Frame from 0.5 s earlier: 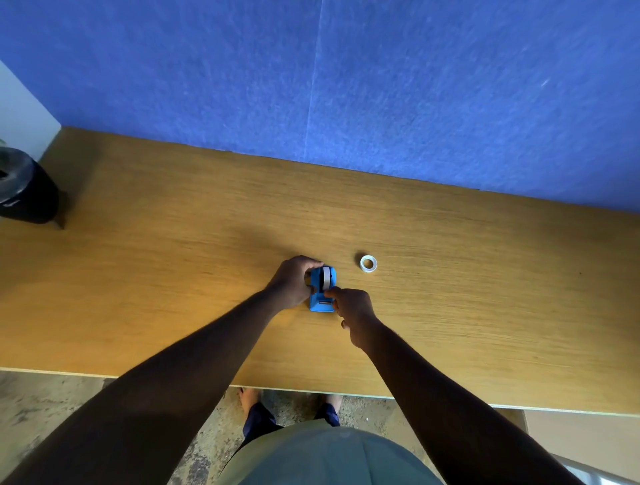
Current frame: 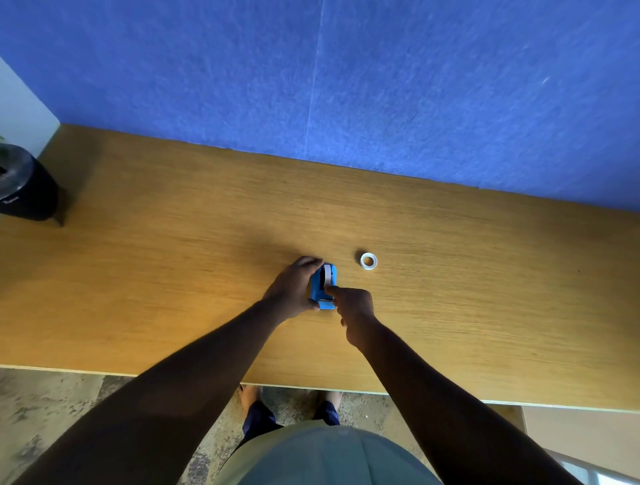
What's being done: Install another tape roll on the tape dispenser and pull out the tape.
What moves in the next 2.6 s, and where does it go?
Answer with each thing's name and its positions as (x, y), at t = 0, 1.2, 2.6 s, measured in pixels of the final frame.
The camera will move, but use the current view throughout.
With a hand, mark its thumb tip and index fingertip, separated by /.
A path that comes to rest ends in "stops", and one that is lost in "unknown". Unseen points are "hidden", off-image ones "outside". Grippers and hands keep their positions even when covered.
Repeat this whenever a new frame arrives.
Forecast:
strip of clear tape: (327, 288) (325, 301) (350, 308)
right hand: (324, 285)/(330, 294) (323, 302)/(329, 312) (350, 308)/(347, 318)

